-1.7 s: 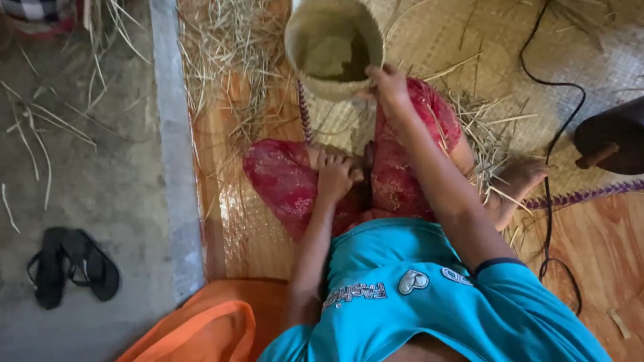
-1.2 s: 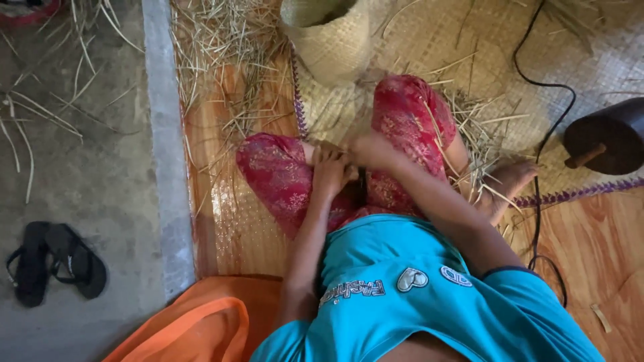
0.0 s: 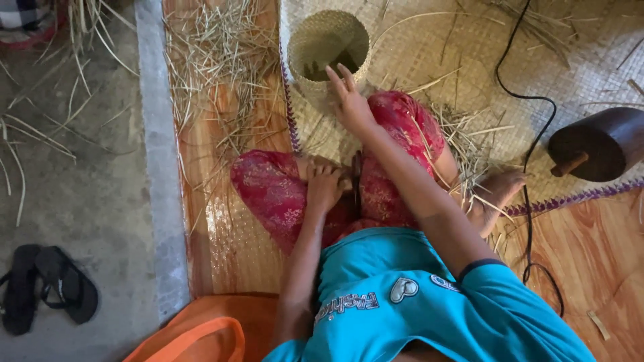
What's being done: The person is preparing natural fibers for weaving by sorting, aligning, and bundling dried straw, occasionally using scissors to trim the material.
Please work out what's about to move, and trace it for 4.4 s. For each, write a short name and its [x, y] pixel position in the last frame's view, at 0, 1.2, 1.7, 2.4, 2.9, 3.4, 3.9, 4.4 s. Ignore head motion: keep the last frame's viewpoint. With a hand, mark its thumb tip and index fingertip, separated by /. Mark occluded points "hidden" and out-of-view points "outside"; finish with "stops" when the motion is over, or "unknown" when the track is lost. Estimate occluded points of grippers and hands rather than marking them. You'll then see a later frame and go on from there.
woven straw basket: [328, 56] [316, 28] [321, 26] [321, 26] [323, 43] [328, 105] [327, 84] [331, 92]
left hand: [344, 181]/[340, 171] [340, 181]/[336, 173] [344, 181]/[338, 172] [345, 178]/[341, 169] [345, 188]/[344, 176] [317, 160]/[273, 139] [298, 124]/[290, 106] [285, 128]/[310, 121]
right hand: [343, 107]/[329, 65] [351, 65]/[341, 51] [346, 128]/[346, 115] [349, 135]/[351, 128] [334, 84]/[331, 60] [347, 88]/[354, 81] [363, 70]/[366, 55] [388, 68]/[375, 53]

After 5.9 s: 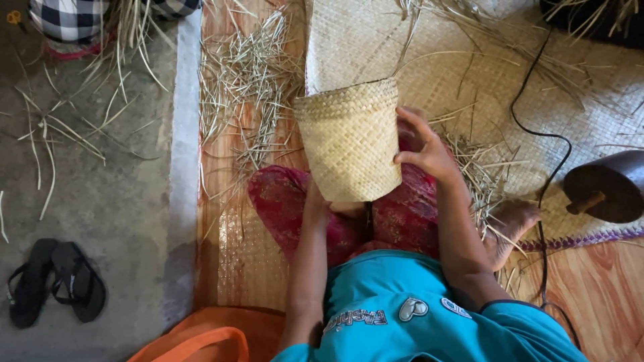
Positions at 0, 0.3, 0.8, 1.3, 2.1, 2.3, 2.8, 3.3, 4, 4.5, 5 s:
woven straw basket: [351, 141] [353, 139] [368, 114] [365, 143] [356, 145] [354, 154] [350, 139] [364, 128] [358, 128] [368, 153] [353, 137]
left hand: [315, 149]/[332, 143] [314, 150]/[332, 145] [321, 144]/[342, 142] [311, 147]/[327, 141] [312, 139]/[323, 126] [309, 139]/[312, 123] [308, 140]/[291, 120] [333, 129]/[332, 107] [344, 143]/[333, 120] [334, 160]/[331, 150] [305, 136]/[285, 119]
right hand: [389, 165]/[397, 109] [392, 162]/[399, 107] [420, 118]/[412, 95] [414, 127]/[410, 108] [398, 141]/[407, 98] [387, 167]/[398, 102] [373, 164]/[410, 90] [371, 164]/[425, 99] [368, 170]/[412, 108] [436, 141]/[402, 116] [392, 161]/[402, 106]

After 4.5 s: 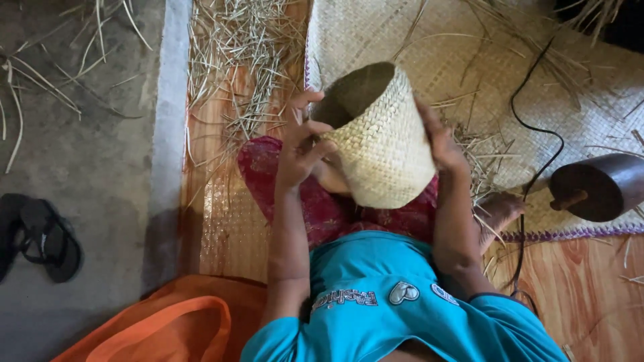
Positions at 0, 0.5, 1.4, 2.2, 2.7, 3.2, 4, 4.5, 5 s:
woven straw basket: [372, 135] [358, 115] [344, 104] [360, 90] [348, 106] [344, 113] [346, 105] [356, 101] [351, 99]
left hand: [339, 144]/[335, 132] [305, 110]/[283, 88] [325, 130]/[289, 100] [312, 118]/[339, 115] [304, 135]/[328, 123] [307, 141]/[326, 129] [306, 140]/[327, 131] [315, 143]/[333, 138] [318, 144]/[334, 131]
right hand: [449, 130]/[413, 95] [400, 149]/[418, 86] [388, 149]/[406, 105] [423, 110]/[427, 101] [429, 227]/[431, 230] [359, 225]/[362, 217] [342, 181]/[353, 129] [331, 188]/[347, 135] [335, 173]/[352, 121]

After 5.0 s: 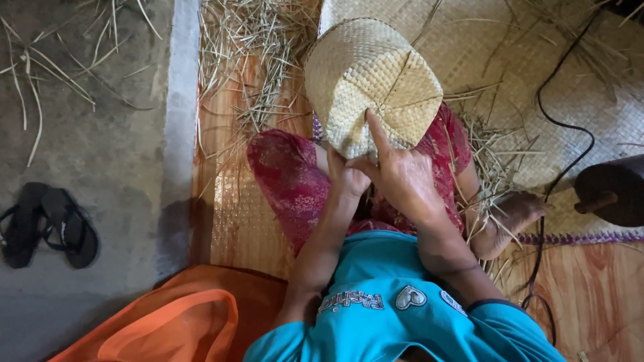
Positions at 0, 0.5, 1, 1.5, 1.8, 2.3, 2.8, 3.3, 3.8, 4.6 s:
woven straw basket: [372, 90] [376, 88] [379, 87] [377, 83] [267, 112] [183, 187] [195, 191] stops
black-handled scissors: hidden hidden hidden hidden hidden hidden hidden [368, 175] [360, 130] [356, 131]
pile of straw scraps: [493, 161] [493, 161] [493, 161] [493, 161] [493, 161] [493, 161] [493, 161] [493, 161] [493, 161] [529, 148]
left hand: [335, 135]/[352, 123] [332, 130]/[354, 122] [336, 127]/[356, 117] [332, 133]/[349, 126] [239, 147]/[245, 129] [227, 197]/[191, 227] [306, 168]/[300, 158] [361, 194]/[357, 175] [369, 146]/[355, 129] [353, 155]/[349, 149]
right hand: [352, 166]/[373, 113] [350, 166]/[369, 113] [348, 165]/[367, 114] [359, 174]/[363, 122] [377, 181]/[374, 141] [358, 186]/[360, 155] [404, 122]/[406, 113] [417, 154]/[423, 139] [490, 172]/[508, 169] [570, 192]/[585, 180]

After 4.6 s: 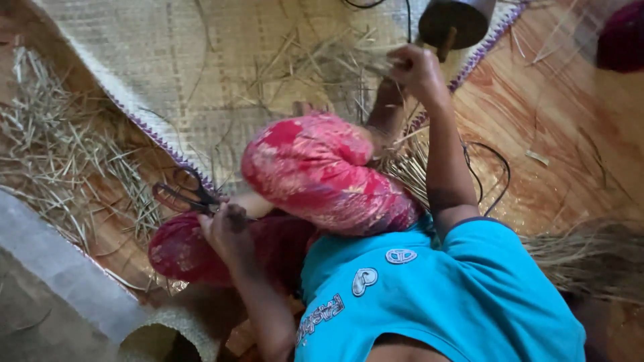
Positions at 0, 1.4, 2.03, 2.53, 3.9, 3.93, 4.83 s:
woven straw basket: [176, 332] outside outside outside [217, 39] stops
black-handled scissors: [196, 197] outside outside [101, 183] [154, 117] [152, 115] [133, 84]
pile of straw scraps: [337, 70] [318, 90] [350, 78] [373, 83] [352, 66] stops
left hand: [223, 207]/[219, 205] [169, 358]/[160, 356] outside [145, 178]/[126, 165] [178, 109]/[187, 103] [180, 109]/[188, 103] [172, 95]/[179, 102]
right hand: [392, 72]/[391, 55] [233, 141]/[214, 125] [285, 90]/[277, 77] [299, 106]/[299, 100] [313, 23]/[308, 16] [310, 23]/[306, 16] [313, 27]/[308, 33]

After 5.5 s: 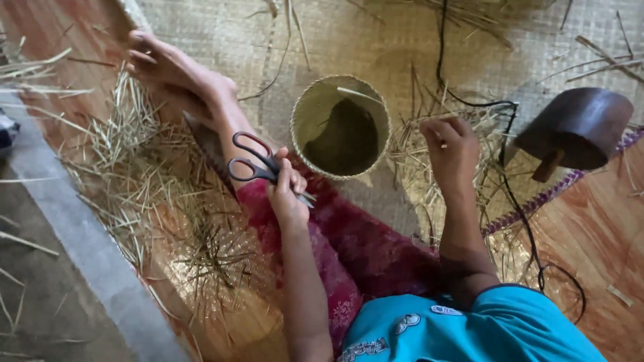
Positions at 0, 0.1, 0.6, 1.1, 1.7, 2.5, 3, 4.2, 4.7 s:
black-handled scissors: [269, 169] [267, 171] [283, 178] [368, 119] [385, 6] [387, 45] stops
single straw strand: [382, 104] [382, 119] [378, 128] hidden hidden hidden hidden hidden hidden
single straw strand: hidden hidden hidden hidden hidden [429, 107] [443, 133] [315, 171] [329, 184]
left hand: [284, 160]/[283, 150] [286, 162]/[283, 152] [309, 166]/[318, 175] [320, 198]/[345, 160] [320, 195]/[323, 159] [375, 228]/[385, 186] [386, 199]/[382, 172] [254, 174]/[263, 177] [325, 166]/[334, 165]
right hand: [425, 126]/[423, 124] [418, 130]/[417, 128] [370, 138]/[368, 114] [430, 109]/[429, 104] [362, 60]/[366, 54] [426, 112]/[428, 106] [464, 119]/[469, 117] [436, 149]/[432, 151] [390, 116]/[396, 114]

